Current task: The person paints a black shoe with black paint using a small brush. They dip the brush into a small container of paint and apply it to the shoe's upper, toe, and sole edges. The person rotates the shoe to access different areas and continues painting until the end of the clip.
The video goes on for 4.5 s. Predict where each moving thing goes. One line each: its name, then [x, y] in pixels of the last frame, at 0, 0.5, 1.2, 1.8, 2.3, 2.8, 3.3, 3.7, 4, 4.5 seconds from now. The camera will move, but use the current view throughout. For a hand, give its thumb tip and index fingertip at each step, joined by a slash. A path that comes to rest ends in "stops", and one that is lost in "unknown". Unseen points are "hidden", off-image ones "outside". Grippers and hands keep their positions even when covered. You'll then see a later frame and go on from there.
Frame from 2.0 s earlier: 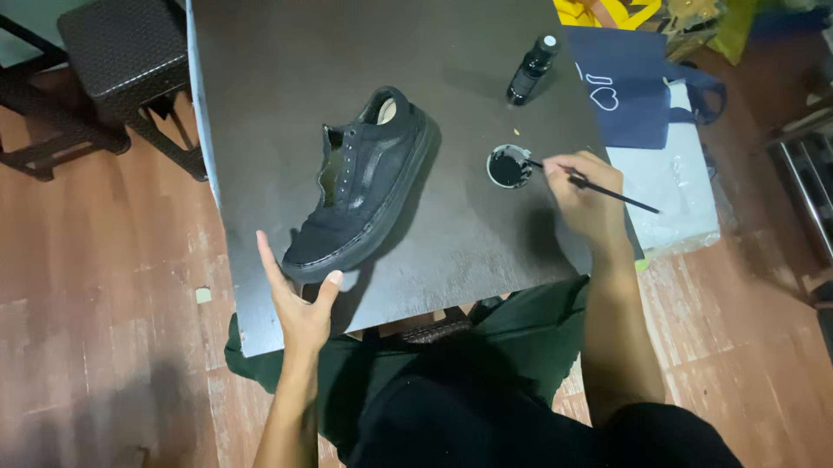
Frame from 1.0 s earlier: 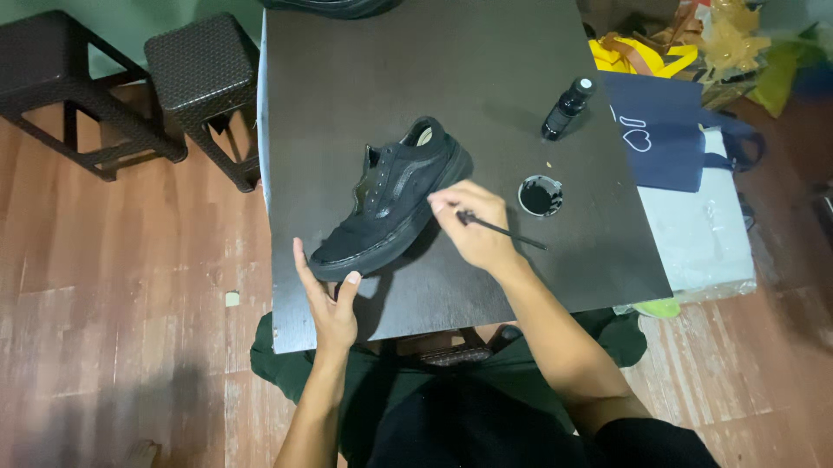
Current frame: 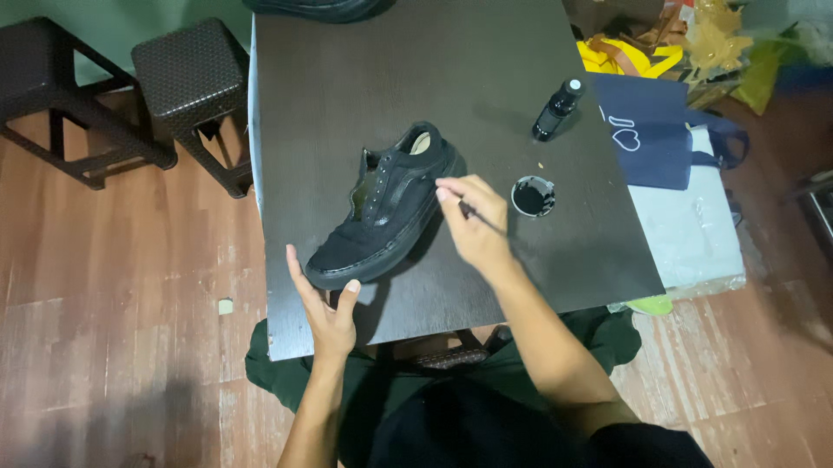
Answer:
thin black paintbrush: [474, 213] [471, 230] [495, 215] [578, 190] [617, 211] [490, 211] [491, 202] [486, 203] [474, 221] [473, 224]
right hand: [443, 189]/[434, 183] [425, 225]/[417, 230] [456, 195]/[448, 189] [547, 190]/[545, 190] [577, 194]/[571, 193] [451, 196]/[447, 190] [455, 183]/[446, 175] [444, 193]/[436, 188] [428, 215]/[417, 215] [426, 214]/[416, 213]

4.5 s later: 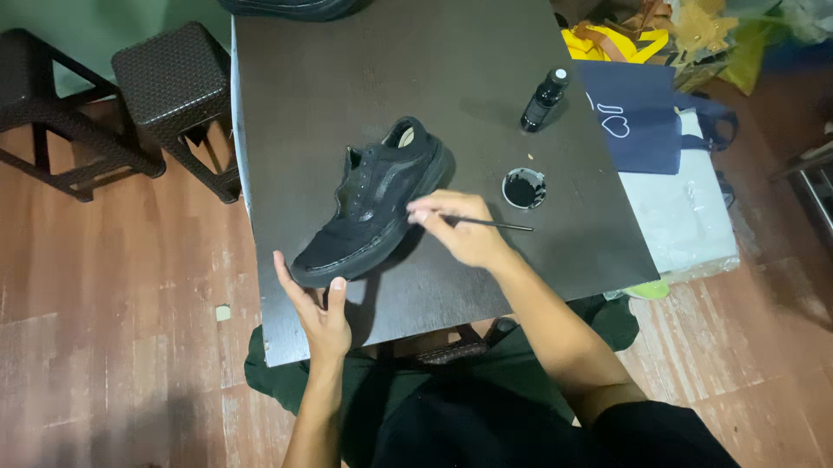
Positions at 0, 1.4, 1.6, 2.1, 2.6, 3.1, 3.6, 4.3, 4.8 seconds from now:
thin black paintbrush: [463, 220] [482, 195] [463, 217] [487, 222] [562, 176] [591, 189] [468, 216] [455, 234] [451, 231]
right hand: [416, 212]/[406, 212] [445, 174]/[436, 167] [421, 206]/[410, 202] [441, 217]/[429, 212] [540, 181]/[533, 181] [545, 185]/[534, 183] [433, 198]/[422, 195] [406, 227]/[398, 234] [405, 221]/[397, 228]

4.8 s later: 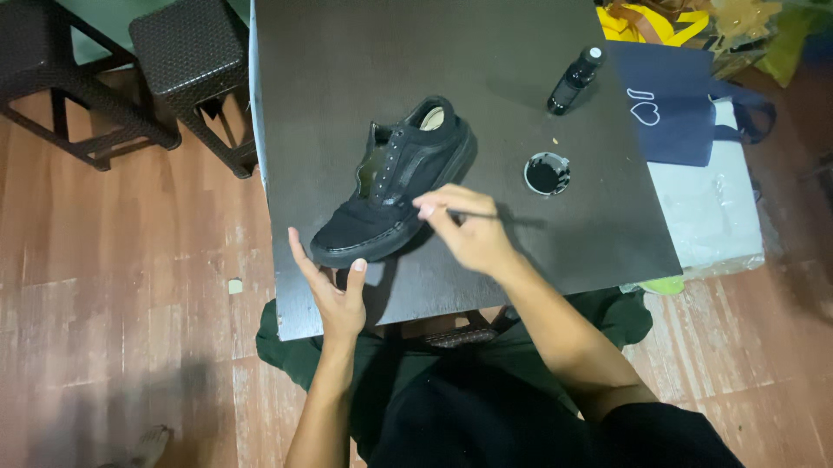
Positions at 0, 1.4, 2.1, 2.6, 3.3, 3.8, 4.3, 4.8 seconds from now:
thin black paintbrush: [471, 214] [475, 238] [481, 231] [496, 173] [482, 199] [472, 210] [597, 159] [615, 176]
left hand: [363, 257]/[291, 230] [367, 259]/[286, 231] [376, 263]/[286, 235] [350, 261]/[283, 242] [353, 261]/[283, 234] [348, 262]/[282, 239] [342, 261]/[282, 237] [338, 257]/[284, 234]
right hand: [424, 203]/[415, 209] [428, 217]/[414, 218] [441, 209]/[430, 208] [464, 153]/[454, 149] [452, 168]/[443, 159] [429, 187]/[421, 179] [572, 172]/[562, 168] [566, 161]/[559, 155]

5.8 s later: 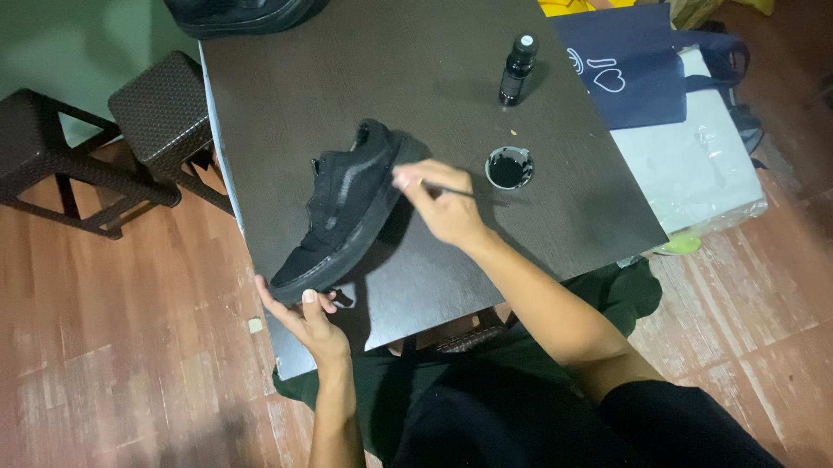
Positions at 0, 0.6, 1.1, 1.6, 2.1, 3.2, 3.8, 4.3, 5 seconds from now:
black sneaker: [348, 212] [348, 215] [350, 215] [351, 216] [351, 215] [352, 219] [363, 218] [363, 216] [358, 214]
thin black paintbrush: [456, 191] [447, 206] [429, 223] [437, 220] [447, 217] [460, 206] [449, 224] [440, 224] [440, 215]
left hand: [308, 290]/[260, 278] [317, 290]/[259, 278] [322, 292]/[261, 282] [322, 293]/[252, 282] [325, 290]/[262, 280] [340, 293]/[257, 282] [375, 294]/[271, 278] [369, 291]/[266, 278] [367, 290]/[262, 278]
right hand: [399, 176]/[391, 174] [396, 187]/[386, 185] [391, 204]/[377, 197] [394, 199]/[381, 194] [405, 202]/[395, 198] [420, 196]/[410, 191] [395, 218]/[385, 218] [390, 222]/[381, 223] [392, 212]/[382, 213]

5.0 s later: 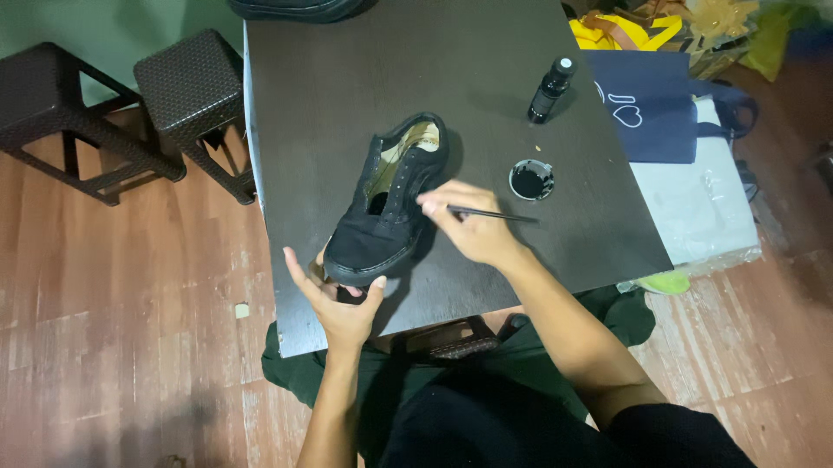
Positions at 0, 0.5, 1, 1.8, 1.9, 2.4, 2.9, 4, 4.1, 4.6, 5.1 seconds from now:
black sneaker: [388, 202] [388, 201] [379, 196] [372, 213] [373, 211] [371, 209] [373, 209] [372, 213] [371, 214] [372, 221] [375, 223]
thin black paintbrush: [471, 211] [476, 209] [485, 188] [569, 167] [573, 168] [622, 192] [517, 199] [492, 212] [487, 217] [463, 244] [461, 244]
left hand: [385, 277]/[287, 249] [384, 276]/[288, 248] [362, 272]/[281, 252] [297, 271]/[275, 243] [295, 267]/[284, 243] [292, 261]/[293, 247] [291, 265]/[293, 247] [299, 266]/[291, 242] [306, 265]/[293, 246] [323, 279]/[295, 262] [326, 286]/[287, 256]
right hand: [426, 202]/[416, 201] [429, 194]/[422, 194] [459, 167]/[448, 158] [546, 171]/[543, 170] [547, 171]/[544, 171] [583, 178]/[576, 180] [467, 179]/[463, 171] [461, 184]/[454, 174] [457, 187]/[450, 179] [427, 206]/[420, 201] [417, 219]/[410, 217]

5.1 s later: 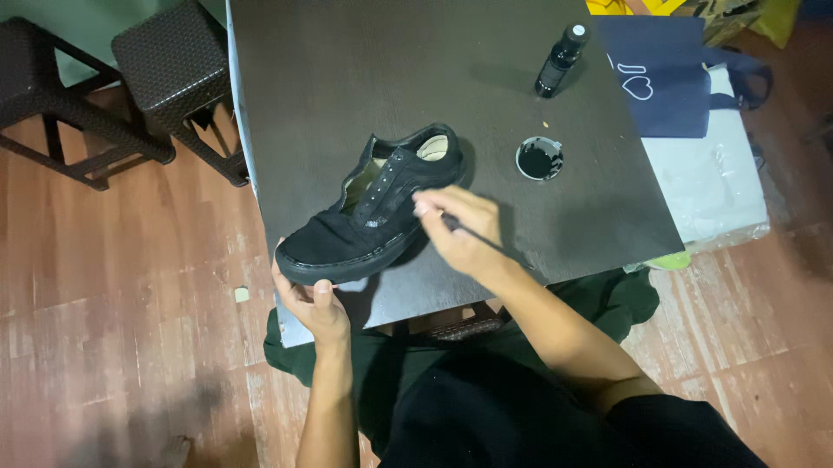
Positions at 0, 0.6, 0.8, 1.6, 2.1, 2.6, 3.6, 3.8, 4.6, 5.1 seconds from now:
black sneaker: [374, 208] [377, 207] [381, 205] [378, 188] [377, 186] [374, 188] [362, 137] [358, 137] [360, 138] [348, 152]
thin black paintbrush: [466, 230] [467, 244] [472, 240] [505, 200] [504, 186] [497, 192] [608, 150] [577, 138] [645, 177] [508, 167]
left hand: [325, 276]/[282, 245] [337, 280]/[287, 243] [343, 279]/[290, 241] [329, 261]/[291, 238] [325, 260]/[291, 240] [330, 260]/[289, 236] [256, 138]/[265, 128] [253, 149]/[262, 131] [254, 157]/[264, 137] [237, 151]/[254, 141]
right hand: [419, 204]/[411, 202] [412, 229]/[403, 238] [419, 229]/[413, 234] [465, 173]/[455, 172] [463, 156]/[455, 156] [464, 163]/[455, 164] [574, 145]/[569, 145] [561, 150]/[554, 155] [604, 162]/[595, 173] [471, 152]/[466, 147]

